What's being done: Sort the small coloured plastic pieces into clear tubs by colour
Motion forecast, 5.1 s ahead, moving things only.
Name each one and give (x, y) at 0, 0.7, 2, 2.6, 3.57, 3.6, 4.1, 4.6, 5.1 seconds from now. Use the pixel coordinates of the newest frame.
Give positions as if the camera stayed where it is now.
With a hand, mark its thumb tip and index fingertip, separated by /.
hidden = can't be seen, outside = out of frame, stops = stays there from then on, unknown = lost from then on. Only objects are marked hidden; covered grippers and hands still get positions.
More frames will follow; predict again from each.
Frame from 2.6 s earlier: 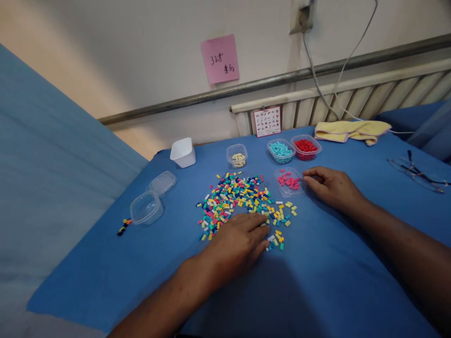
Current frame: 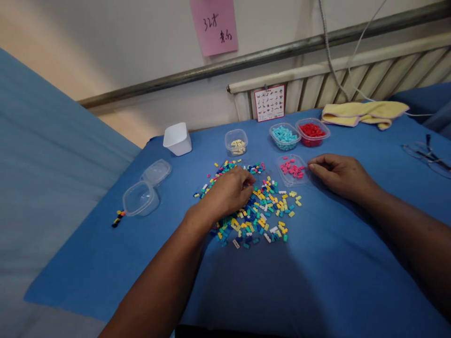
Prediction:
left hand: (251, 188)/(254, 186) (263, 190)/(267, 193) (257, 184)/(259, 185) (260, 190)/(260, 191) (261, 163)/(266, 164) (257, 165)/(261, 165) (261, 177)/(262, 178) (261, 183)/(264, 185) (261, 184)/(265, 186)

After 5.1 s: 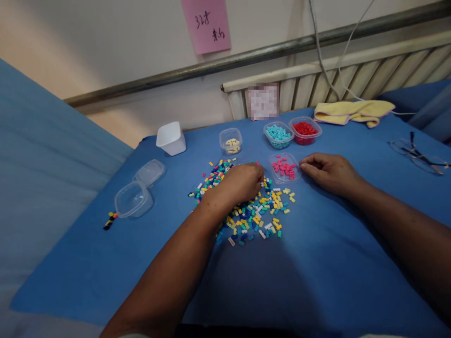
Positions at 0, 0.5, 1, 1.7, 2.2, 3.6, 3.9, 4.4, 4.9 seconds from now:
left hand: (256, 182)/(259, 184) (262, 175)/(267, 176) (249, 157)/(254, 154) (249, 169)/(249, 168) (252, 163)/(252, 162) (237, 155)/(243, 154) (232, 171)/(239, 167) (232, 176)/(240, 172) (241, 175)/(242, 176)

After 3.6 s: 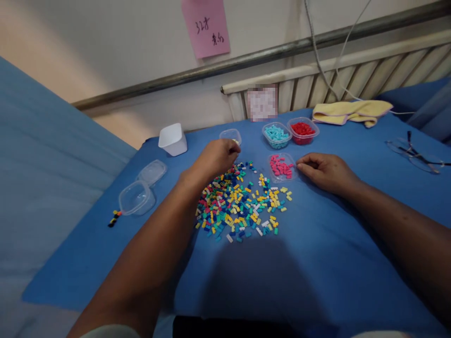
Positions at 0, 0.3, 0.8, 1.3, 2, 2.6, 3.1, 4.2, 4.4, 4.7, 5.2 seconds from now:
left hand: (235, 155)/(241, 154) (231, 171)/(237, 167) (231, 176)/(239, 171) (239, 175)/(241, 175) (235, 175)/(240, 175) (239, 178)/(244, 177) (237, 179)/(242, 178) (235, 177)/(238, 178) (238, 174)/(240, 175) (248, 178)/(254, 178) (244, 176)/(247, 177)

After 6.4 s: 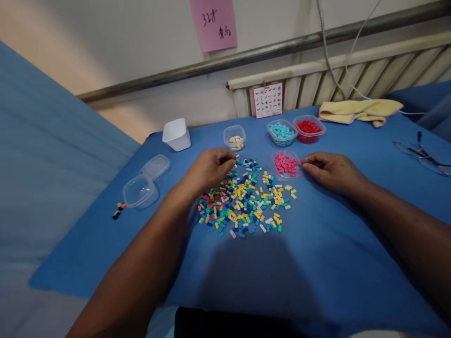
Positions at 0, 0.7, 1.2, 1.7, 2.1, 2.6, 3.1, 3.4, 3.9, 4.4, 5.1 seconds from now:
left hand: (234, 163)/(236, 164) (236, 196)/(230, 175) (276, 214)/(265, 182) (280, 222)/(273, 188) (225, 176)/(220, 162) (242, 202)/(246, 206) (242, 205)/(246, 208) (243, 200)/(246, 205) (244, 203)/(243, 208) (255, 212)/(255, 218) (250, 199)/(254, 200)

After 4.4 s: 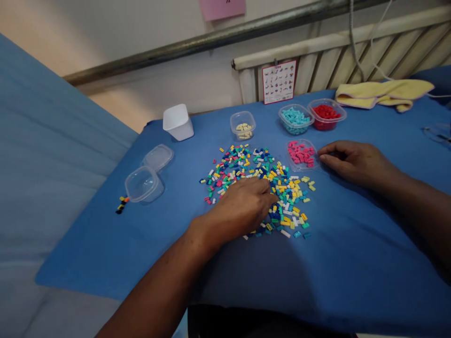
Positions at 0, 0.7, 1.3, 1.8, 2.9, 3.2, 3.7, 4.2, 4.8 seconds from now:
small pink plastic piece: hidden hidden hidden hidden hidden hidden hidden (262, 181) (286, 193)
left hand: (271, 204)/(269, 210) (265, 190)/(269, 191) (295, 169)/(294, 170) (263, 181)/(259, 186) (244, 204)/(242, 209) (226, 197)/(229, 199) (231, 201)/(232, 208) (264, 181)/(263, 183) (289, 198)/(290, 192)
right hand: (321, 157)/(317, 155) (321, 158)/(316, 156) (320, 156)/(315, 156) (320, 156)/(314, 157) (323, 158)/(319, 156) (323, 159)/(320, 156) (323, 160)/(321, 157) (320, 163)/(314, 156) (293, 199)/(286, 197)

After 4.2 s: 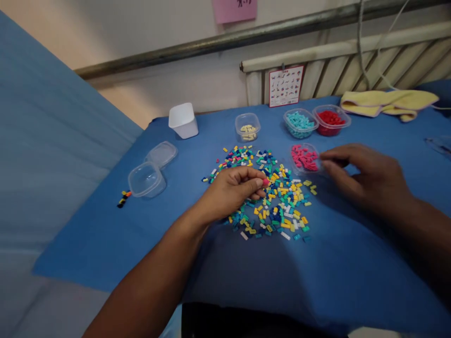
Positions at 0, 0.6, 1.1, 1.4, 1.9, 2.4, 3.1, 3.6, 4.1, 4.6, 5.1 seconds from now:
small pink plastic piece: (266, 182) (289, 195) (291, 191) (290, 193) (291, 190) (291, 189) (291, 192) (290, 193) (291, 197) (291, 200) (322, 164)
left hand: (268, 183)/(266, 185) (292, 200)/(292, 195) (293, 200)/(292, 196) (293, 198)/(290, 188) (294, 196)/(293, 190) (292, 194)/(294, 186) (297, 199)/(290, 190) (297, 197)/(288, 190) (296, 197)/(288, 204) (295, 199)/(288, 208) (271, 172)/(269, 174)
right hand: (323, 168)/(317, 160) (296, 201)/(288, 199) (299, 198)/(289, 196) (296, 197)/(291, 195) (294, 193)/(291, 192) (291, 197)/(290, 190) (293, 199)/(288, 193) (293, 200)/(285, 197) (292, 203)/(285, 198) (292, 205)/(282, 201) (319, 171)/(319, 165)

